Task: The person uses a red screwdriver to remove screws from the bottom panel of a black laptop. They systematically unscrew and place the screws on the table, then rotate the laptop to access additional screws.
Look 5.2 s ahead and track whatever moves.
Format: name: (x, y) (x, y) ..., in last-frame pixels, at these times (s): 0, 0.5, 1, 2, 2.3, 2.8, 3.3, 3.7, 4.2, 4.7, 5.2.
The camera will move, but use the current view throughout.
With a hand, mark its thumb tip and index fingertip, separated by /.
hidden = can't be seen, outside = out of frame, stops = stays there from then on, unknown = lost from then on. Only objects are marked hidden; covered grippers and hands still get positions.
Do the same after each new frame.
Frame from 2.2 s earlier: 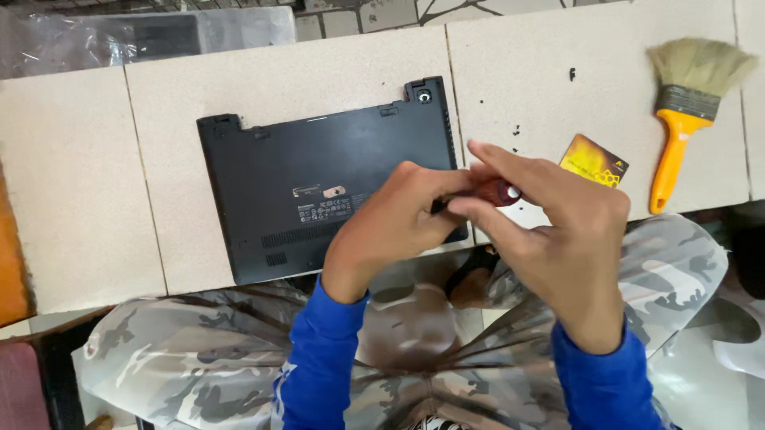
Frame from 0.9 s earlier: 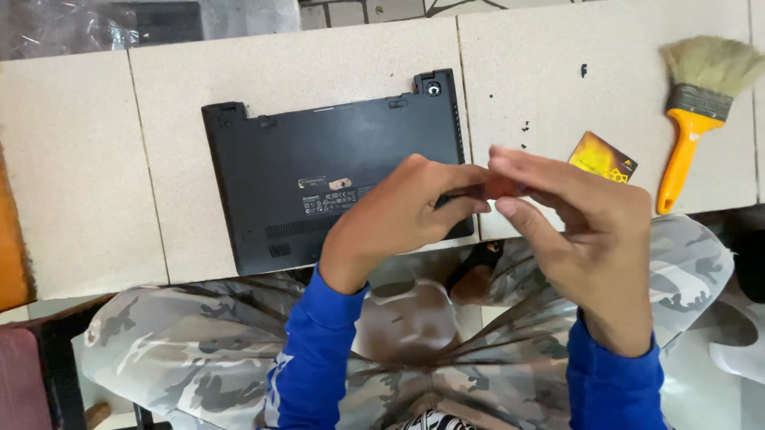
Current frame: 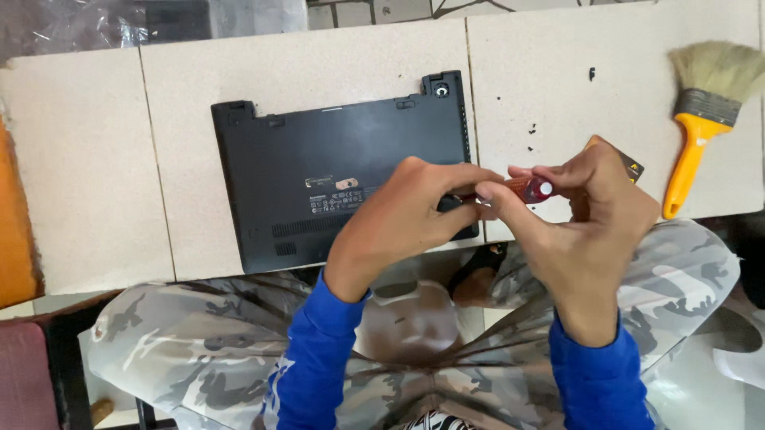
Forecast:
red screwdriver: (508, 190) (493, 194) (497, 188) (493, 202) (496, 190) (506, 194) (501, 183) (548, 176) (649, 182) (642, 182) (648, 187)
left hand: (495, 206)/(514, 193) (477, 204)/(506, 202) (497, 204)/(519, 193) (504, 214)/(525, 202) (489, 204)/(511, 200) (496, 206)/(515, 198) (481, 195)/(507, 176) (426, 184)/(442, 161) (502, 207)/(498, 210) (531, 205)/(535, 195) (518, 139)/(529, 132)
right hand: (481, 185)/(544, 191) (464, 204)/(516, 179) (486, 204)/(502, 164) (488, 227)/(492, 178) (474, 223)/(494, 154) (480, 203)/(503, 171) (492, 189)/(522, 158) (589, 153)/(616, 136) (735, 171)/(736, 170) (715, 178)/(719, 177) (720, 184)/(720, 181)

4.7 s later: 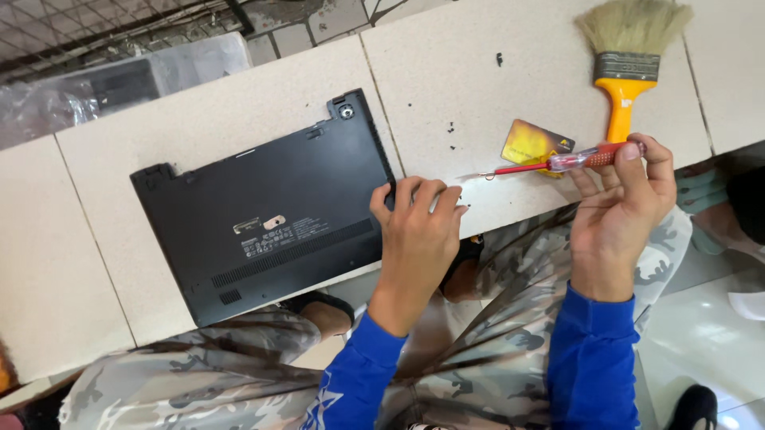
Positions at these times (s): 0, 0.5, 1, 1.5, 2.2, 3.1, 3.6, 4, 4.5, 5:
red screwdriver: (564, 162) (572, 166) (571, 171) (575, 169) (576, 268) (533, 244) (468, 221) (444, 220) (411, 216) (378, 209)
small black screw: (410, 105) (410, 105) (410, 105) (421, 110) (425, 243) (418, 256) (392, 221) (384, 216) hidden hidden
left hand: (458, 208)/(457, 198) (425, 147)/(433, 138) (398, 117)/(398, 109) (419, 107)/(428, 117) (414, 236)/(423, 232) (408, 266)/(409, 247) (319, 250)/(328, 239) (317, 253)/(324, 241) (392, 226)/(391, 201) (375, 214)/(402, 217)
right hand: (628, 147)/(635, 144) (637, 151)/(639, 146) (639, 152)/(640, 148) (641, 157)/(649, 151) (672, 276)/(662, 255) (566, 238)/(604, 217) (474, 209)/(522, 204) (446, 214)/(492, 207) (379, 220)/(423, 196) (361, 235)/(361, 178)

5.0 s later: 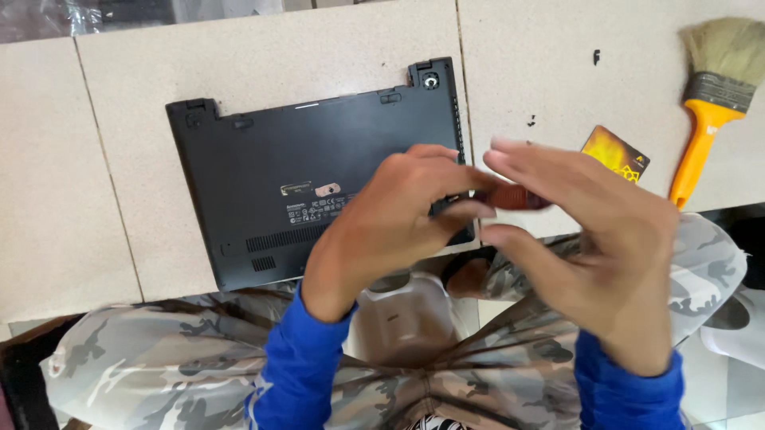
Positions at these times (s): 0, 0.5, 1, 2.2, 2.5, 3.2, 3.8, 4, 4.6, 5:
red screwdriver: (500, 196) (497, 205) (504, 206) (521, 199) (491, 208) (508, 207) (498, 201) (509, 198) (567, 203) (552, 234)
left hand: (492, 200)/(516, 210) (467, 213)/(472, 226) (503, 218)/(521, 212) (511, 215)/(532, 201) (486, 222)/(501, 217) (499, 223)/(515, 216) (496, 223)/(502, 221) (490, 225)/(512, 169) (448, 228)/(456, 203) (437, 257)/(443, 258)
right hand: (475, 222)/(498, 157) (469, 196)/(504, 180) (487, 212)/(521, 183) (507, 191)/(526, 177) (486, 227)/(497, 184) (493, 214)/(525, 182) (495, 226)/(514, 166) (496, 195)/(533, 169) (619, 183)/(649, 174) (608, 219)/(622, 211)

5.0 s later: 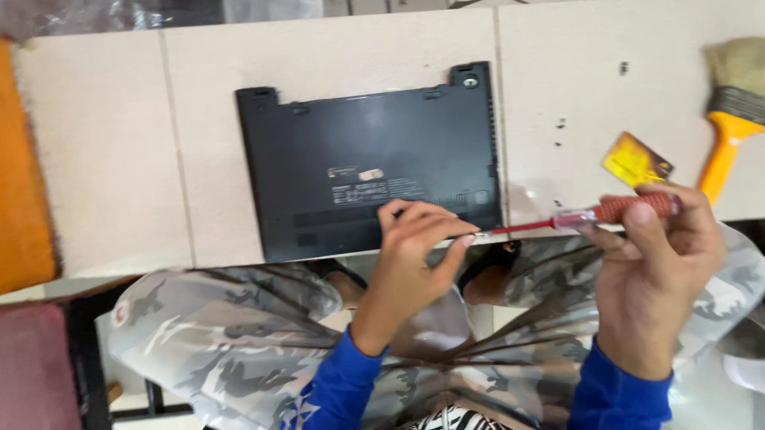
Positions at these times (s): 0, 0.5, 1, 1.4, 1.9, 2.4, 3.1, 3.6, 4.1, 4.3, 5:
red screwdriver: (580, 219) (565, 239) (551, 245) (673, 214) (730, 175) (713, 183) stops
left hand: (471, 236)/(476, 238) (460, 252)/(466, 250) (466, 254)/(469, 256) (517, 225)/(516, 225) (525, 188)/(535, 184) (548, 176)/(551, 178) (553, 123)/(572, 125) (543, 126)/(578, 117) (554, 116)/(575, 124) (570, 117)/(575, 125) (552, 130)/(573, 134)
right hand: (634, 203)/(647, 197) (621, 234)/(631, 217) (599, 241)/(598, 225) (751, 204)/(734, 197) outside outside stops

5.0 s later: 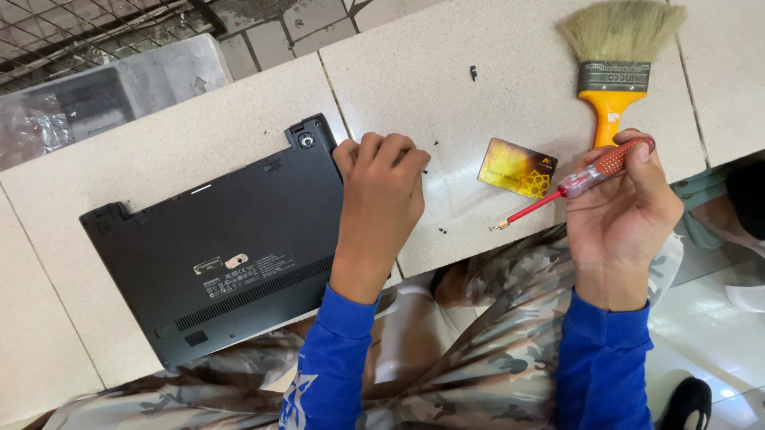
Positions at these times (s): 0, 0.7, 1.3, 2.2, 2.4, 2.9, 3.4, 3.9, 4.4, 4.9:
red screwdriver: (576, 183) (577, 185) (544, 306) (507, 429) outside (509, 414) (498, 427) (488, 389) (512, 420) outside
small black screw: hidden (416, 262) (372, 371) outside outside outside outside outside outside outside
left hand: (408, 166)/(425, 169) (400, 248)/(387, 252) (354, 369)/(334, 358) outside outside outside outside outside outside outside
right hand: (639, 147)/(626, 140) (638, 149)/(624, 144) (636, 312)/(638, 263) outside/(597, 397) outside/(589, 422) (616, 401)/(599, 389) outside/(587, 396) (555, 407)/(580, 354) (593, 427)/(570, 366) outside/(560, 380)

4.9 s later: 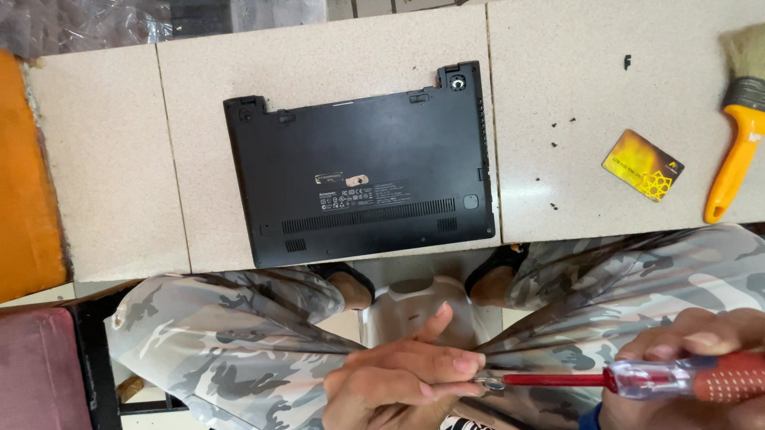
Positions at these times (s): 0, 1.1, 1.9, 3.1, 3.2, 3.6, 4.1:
red screwdriver: (639, 380) (597, 249) (550, 206) (540, 189) (541, 192) (530, 205) (538, 205)
small black screw: (476, 379) (489, 256) (463, 194) hidden hidden hidden hidden
left hand: (466, 370)/(433, 385) (451, 313)/(425, 288) (405, 262)/(405, 254) (513, 204)/(491, 193) (502, 195)/(493, 198) (500, 214)/(487, 221) (519, 227)/(502, 215)
right hand: (753, 397)/(714, 341) (673, 240)/(666, 229) (574, 201)/(622, 196) (553, 145)/(588, 176) (543, 150)/(586, 176) (539, 191)/(578, 178) (575, 215)/(582, 181)

